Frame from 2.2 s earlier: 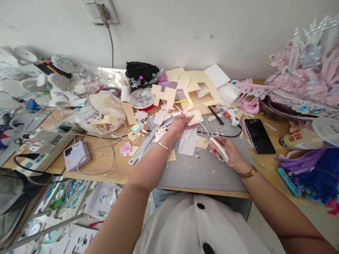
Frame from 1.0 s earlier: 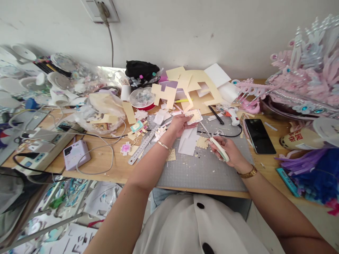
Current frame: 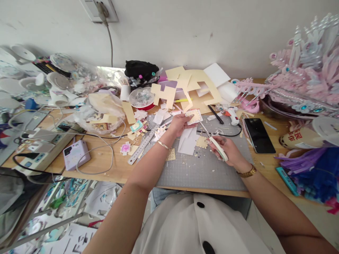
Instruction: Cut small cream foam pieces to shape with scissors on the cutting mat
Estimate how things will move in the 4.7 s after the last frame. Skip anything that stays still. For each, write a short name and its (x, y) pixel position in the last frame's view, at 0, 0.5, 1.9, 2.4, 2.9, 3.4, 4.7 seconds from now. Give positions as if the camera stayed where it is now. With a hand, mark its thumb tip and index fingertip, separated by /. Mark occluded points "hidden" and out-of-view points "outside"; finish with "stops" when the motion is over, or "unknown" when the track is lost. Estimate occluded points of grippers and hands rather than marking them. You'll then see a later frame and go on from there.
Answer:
white-handled scissors: (213, 140) (215, 140) (215, 140) (215, 140) (214, 140) (223, 132) (214, 118)
right hand: (208, 144)/(208, 142) (209, 145)/(210, 143) (209, 145)/(211, 143) (209, 144)/(210, 142) (208, 145)/(209, 142) (219, 138)/(218, 133) (203, 121)/(212, 118)

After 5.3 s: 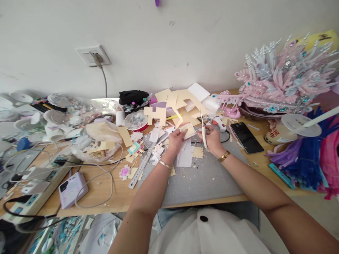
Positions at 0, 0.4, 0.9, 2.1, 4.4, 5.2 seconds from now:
white-handled scissors: (203, 129) (206, 131) (224, 148) (218, 152) (219, 154) (212, 144)
small cream foam piece: (188, 131) (187, 130) (187, 133) (189, 141) (190, 141) (184, 128)
left hand: (187, 130)/(186, 134) (186, 129)/(186, 129) (187, 133)/(187, 133) (189, 140)/(187, 142) (190, 140)/(184, 143) (183, 128)/(183, 128)
right hand: (194, 132)/(202, 129) (198, 136)/(203, 132) (221, 152)/(213, 151) (214, 161)/(215, 161) (215, 163)/(220, 163) (204, 150)/(203, 145)

